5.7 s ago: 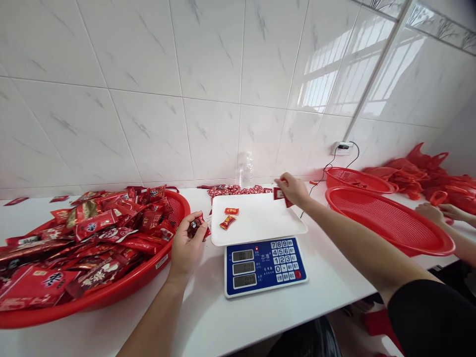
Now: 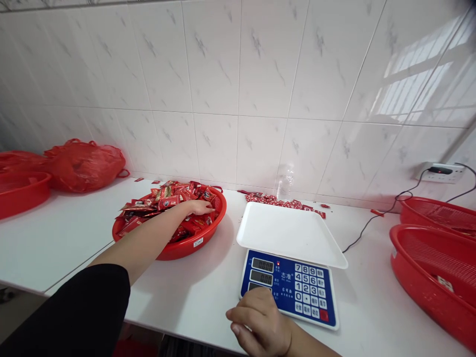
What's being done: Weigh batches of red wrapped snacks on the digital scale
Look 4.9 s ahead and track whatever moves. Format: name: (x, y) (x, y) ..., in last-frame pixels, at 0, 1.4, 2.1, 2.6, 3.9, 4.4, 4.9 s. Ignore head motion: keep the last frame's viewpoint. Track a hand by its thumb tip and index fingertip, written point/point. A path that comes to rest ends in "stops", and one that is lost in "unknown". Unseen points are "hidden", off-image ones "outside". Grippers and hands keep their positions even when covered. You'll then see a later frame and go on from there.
red snack packet with round white logo: hidden hidden hidden hidden (263, 216) (263, 234) (263, 234)
red and white patterned snack packet: hidden hidden hidden hidden hidden (283, 205) (303, 218)
left hand: (215, 213)/(211, 211) (252, 198)/(255, 195) (218, 212)/(209, 215) (210, 220)/(207, 218) (262, 211)/(259, 211) (273, 205)/(278, 200) (259, 214)/(281, 207)
right hand: (236, 330)/(226, 319) (231, 333)/(223, 321) (230, 329)/(222, 319) (229, 329)/(223, 317) (228, 332)/(223, 317) (226, 332)/(222, 316) (225, 330)/(222, 313)

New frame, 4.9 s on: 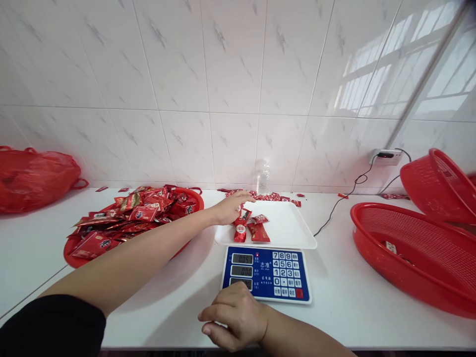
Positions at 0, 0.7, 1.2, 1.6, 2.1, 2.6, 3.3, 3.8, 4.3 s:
red snack packet with yellow picture: (242, 216) (247, 211) (249, 207) (251, 207) (245, 208) stops
plain red snack packet: (258, 232) (259, 232) (259, 222) (260, 218) (255, 225) (252, 228) stops
left hand: (236, 213)/(256, 203) (261, 231)/(257, 211) (263, 222)/(257, 208) (261, 228)/(260, 205) (261, 231)/(261, 224) (197, 208)/(199, 205) (196, 205)/(189, 217) (194, 223)/(191, 223) (194, 223)/(189, 224)
right hand: (203, 336)/(199, 320) (202, 337)/(199, 320) (201, 337)/(199, 319) (202, 338)/(200, 319) (201, 338)/(199, 318) (203, 341)/(198, 324) (203, 341)/(198, 325) (203, 342)/(198, 327) (201, 344)/(196, 330)

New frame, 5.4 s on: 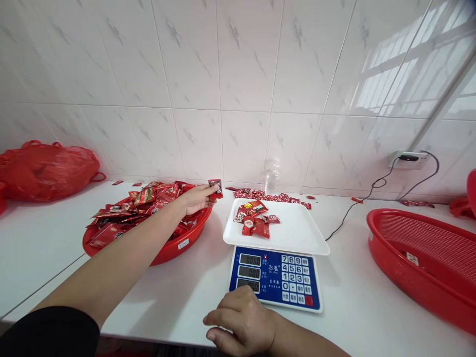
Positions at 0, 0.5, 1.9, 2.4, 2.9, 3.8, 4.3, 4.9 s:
small dark red snack packet: (216, 188) (239, 226) stops
shiny red snack packet: hidden hidden hidden hidden (197, 190) (277, 203) (238, 215) (232, 209)
left hand: (221, 188)/(221, 191) (240, 219)/(241, 211) (198, 222)/(199, 217) (198, 224)/(199, 219) (197, 195)/(193, 195) (231, 215)/(233, 211) (240, 225)/(239, 211) (234, 218)/(235, 216)
right hand: (209, 340)/(204, 324) (209, 343)/(205, 324) (207, 348)/(203, 329) (207, 347)/(204, 329) (220, 316)/(214, 306) (280, 204)/(278, 209) (246, 214)/(239, 214) (271, 217)/(269, 214)

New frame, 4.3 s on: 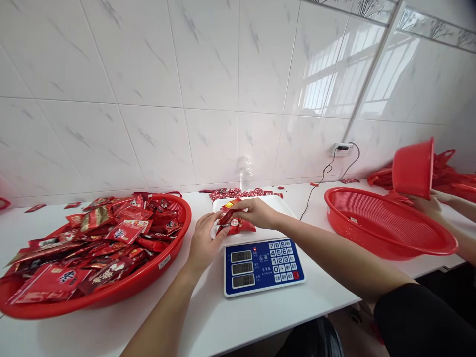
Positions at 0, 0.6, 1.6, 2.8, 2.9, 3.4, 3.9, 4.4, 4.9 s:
red and white patterned snack packet: (254, 214) (252, 213) hidden hidden hidden hidden (228, 213) (216, 212) (214, 210)
shiny red snack packet: (224, 218) (216, 214) (205, 210) (205, 211) (206, 210) (215, 215) (217, 214) (204, 211) (202, 211)
left hand: (227, 227)/(224, 214) (220, 222)/(220, 220) (211, 217)/(212, 216) (211, 218)/(212, 219) (212, 219)/(214, 219) (218, 222)/(218, 217) (221, 224)/(221, 217) (214, 219)/(213, 212) (213, 218)/(212, 210)
right hand: (233, 215)/(225, 217) (254, 213)/(251, 212) (232, 211)/(229, 205) (247, 234)/(240, 218) (251, 239)/(246, 223) (258, 225)/(257, 227) (230, 212)/(226, 213) (243, 211)/(238, 208) (250, 234)/(244, 228)

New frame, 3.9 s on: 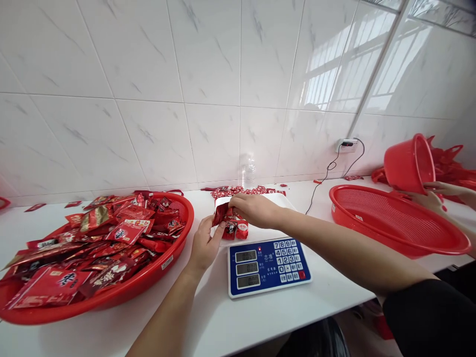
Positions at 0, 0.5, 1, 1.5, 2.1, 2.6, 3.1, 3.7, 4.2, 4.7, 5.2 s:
red snack packet with round white logo: (242, 230) (242, 230) (242, 230) (250, 231) (243, 233) (255, 230) stops
red and white patterned snack packet: (232, 212) (219, 211) (217, 208) (217, 209) (217, 208) (217, 208) (220, 209) (229, 215) (221, 212) (213, 208) (210, 210)
small dark red snack packet: (230, 230) (230, 230) (230, 230) (230, 230) (237, 231) (241, 232) stops
shiny red snack packet: (220, 213) (207, 210) (205, 210) (205, 210) (205, 209) (204, 210) (209, 211) (217, 214) (218, 214) (251, 178) (268, 204)
left hand: (224, 223)/(225, 216) (218, 218)/(216, 210) (216, 217)/(215, 209) (217, 217)/(213, 209) (216, 218)/(214, 212) (215, 218)/(214, 212) (218, 219)/(216, 212) (215, 221)/(222, 216) (228, 225)/(225, 211) (213, 216)/(209, 208) (212, 215)/(206, 211)
right hand: (234, 211)/(229, 211) (247, 210)/(242, 207) (254, 234)/(248, 227) (246, 243)/(239, 231) (240, 230)/(237, 229) (235, 225)/(231, 221) (245, 214)/(242, 210) (225, 222)/(229, 218) (222, 215)/(220, 212) (255, 174)/(252, 179) (267, 196)/(266, 197)

